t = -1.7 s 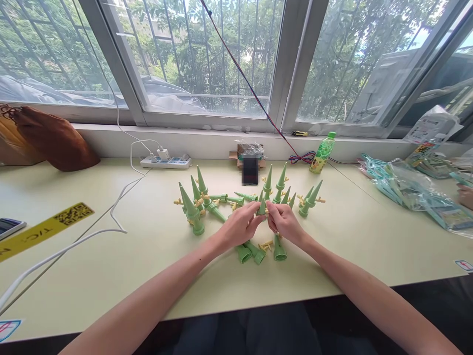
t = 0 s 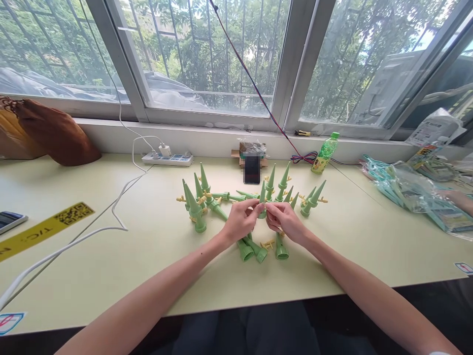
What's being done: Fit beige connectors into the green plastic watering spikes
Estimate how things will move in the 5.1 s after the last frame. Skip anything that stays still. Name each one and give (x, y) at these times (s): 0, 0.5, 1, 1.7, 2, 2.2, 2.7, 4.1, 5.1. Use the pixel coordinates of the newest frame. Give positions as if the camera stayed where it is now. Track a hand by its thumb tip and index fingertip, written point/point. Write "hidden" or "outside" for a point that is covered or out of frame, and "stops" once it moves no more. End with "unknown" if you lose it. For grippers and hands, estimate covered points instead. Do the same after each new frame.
green plastic watering spike: (262, 203) (259, 215) (260, 212) (261, 205) (261, 204) (262, 205) (259, 208) (250, 199) (258, 213)
left hand: (266, 205)/(258, 217) (265, 206)/(263, 217) (266, 206)/(263, 218) (267, 207)/(260, 215) (264, 207)/(266, 204) (260, 208)/(266, 204) (264, 215)/(266, 210) (257, 198)/(253, 203) (262, 218)/(262, 215)
right hand: (267, 204)/(277, 219) (264, 211)/(275, 224) (265, 210)/(274, 222) (266, 208)/(274, 221) (266, 209)/(276, 219) (265, 211)/(276, 220) (264, 215)/(276, 225) (268, 206)/(280, 217) (272, 201)/(272, 202)

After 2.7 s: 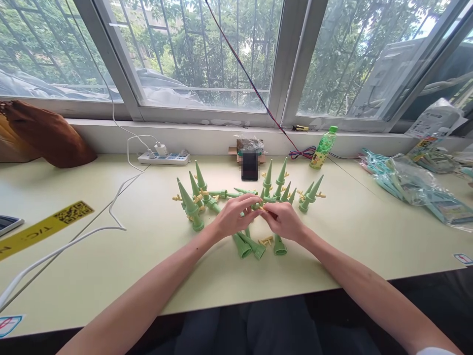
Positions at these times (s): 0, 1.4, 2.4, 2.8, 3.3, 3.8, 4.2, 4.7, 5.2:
green plastic watering spike: (256, 205) (246, 196) (255, 210) (254, 211) (253, 214) stops
beige plastic connector: (260, 209) (256, 199) (263, 210) (260, 208) hidden hidden hidden hidden hidden
left hand: (261, 212)/(264, 207) (254, 195)/(250, 200) (260, 215)/(259, 212) (260, 214)/(260, 213) (259, 204)/(259, 211) (258, 203)/(254, 216) (259, 205)/(254, 216) (261, 206)/(254, 216) (260, 205)/(257, 211)
right hand: (262, 212)/(273, 221) (265, 203)/(278, 213) (269, 198)/(270, 198) (264, 205)/(262, 206) (260, 212)/(252, 211) (262, 214)/(253, 215) (264, 214)/(256, 216) (265, 219)/(260, 217) (265, 217)/(266, 221)

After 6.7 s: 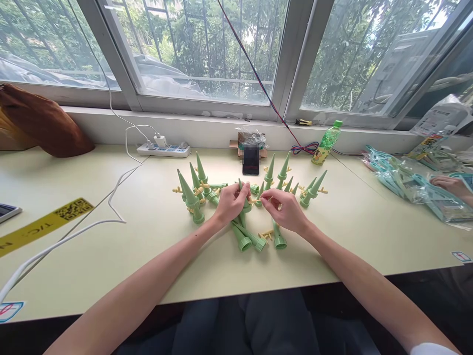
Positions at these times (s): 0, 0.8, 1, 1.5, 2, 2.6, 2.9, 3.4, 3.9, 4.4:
left hand: (252, 184)/(250, 199) (256, 187)/(251, 201) (257, 188)/(251, 202) (257, 189)/(251, 202) (258, 190)/(251, 203) (259, 191)/(252, 204) stops
right hand: (263, 200)/(262, 202) (258, 206)/(257, 205) (258, 206)/(257, 205) (258, 205)/(258, 207) (256, 208)/(257, 207) (255, 210)/(258, 210) (255, 209)/(261, 214) (256, 207)/(266, 217) stops

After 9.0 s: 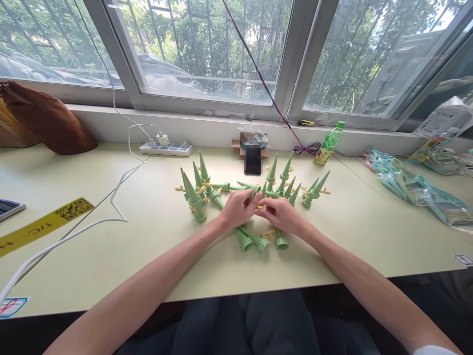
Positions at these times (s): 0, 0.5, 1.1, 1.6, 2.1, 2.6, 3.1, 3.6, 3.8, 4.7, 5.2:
green plastic watering spike: (252, 203) (252, 203) (255, 199) (256, 196) (256, 196) (254, 196) (255, 202) (257, 209) (258, 208) (260, 208) (262, 208)
left hand: (261, 196)/(251, 208) (262, 196)/(254, 208) (258, 193)/(260, 200) (257, 193)/(259, 199) (257, 193)/(259, 198) (256, 189)/(259, 197) (260, 193)/(257, 203) (260, 194)/(256, 207) (250, 185)/(253, 190) (253, 201)/(257, 203) (253, 205)/(253, 214)
right hand: (257, 211)/(264, 216) (258, 209)/(271, 218) (260, 205)/(273, 216) (261, 201)/(273, 215) (261, 201)/(274, 215) (259, 204)/(277, 215) (271, 191)/(279, 210) (270, 192)/(270, 202) (267, 197)/(262, 197) (262, 208)/(267, 213) (263, 206)/(268, 213)

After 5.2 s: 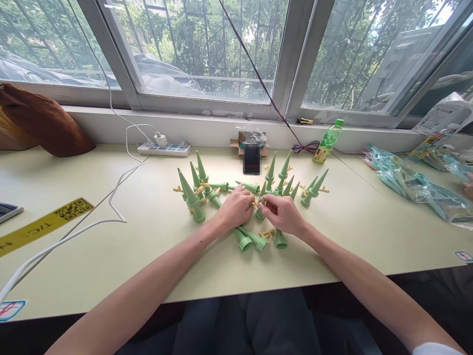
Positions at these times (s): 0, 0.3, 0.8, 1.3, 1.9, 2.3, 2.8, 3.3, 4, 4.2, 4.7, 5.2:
green plastic watering spike: (260, 208) (260, 208) (255, 200) stops
green plastic watering spike: hidden hidden hidden hidden hidden hidden hidden (239, 200) (248, 199) (248, 205) (249, 209) (251, 211)
beige plastic connector: hidden hidden hidden hidden hidden hidden hidden hidden hidden (265, 230) (263, 224) (262, 203)
left hand: (251, 204)/(252, 213) (252, 202)/(251, 211) (246, 187)/(248, 190) (246, 185)/(246, 186) (264, 211)/(262, 215) (268, 222)/(253, 224) (252, 190)/(244, 203) (235, 203)/(237, 204) (243, 185)/(248, 184) (245, 190)/(246, 189) (248, 192)/(248, 192) (251, 194)/(246, 199)
right hand: (261, 206)/(267, 213) (260, 204)/(266, 212) (258, 199)/(255, 198) (273, 191)/(271, 188) (286, 184)/(282, 186) (287, 182)/(283, 188) (280, 187)/(277, 196) (260, 210)/(261, 213) (271, 224)/(277, 226) (269, 234)/(274, 231) (266, 223)/(272, 227) (264, 205)/(264, 207)

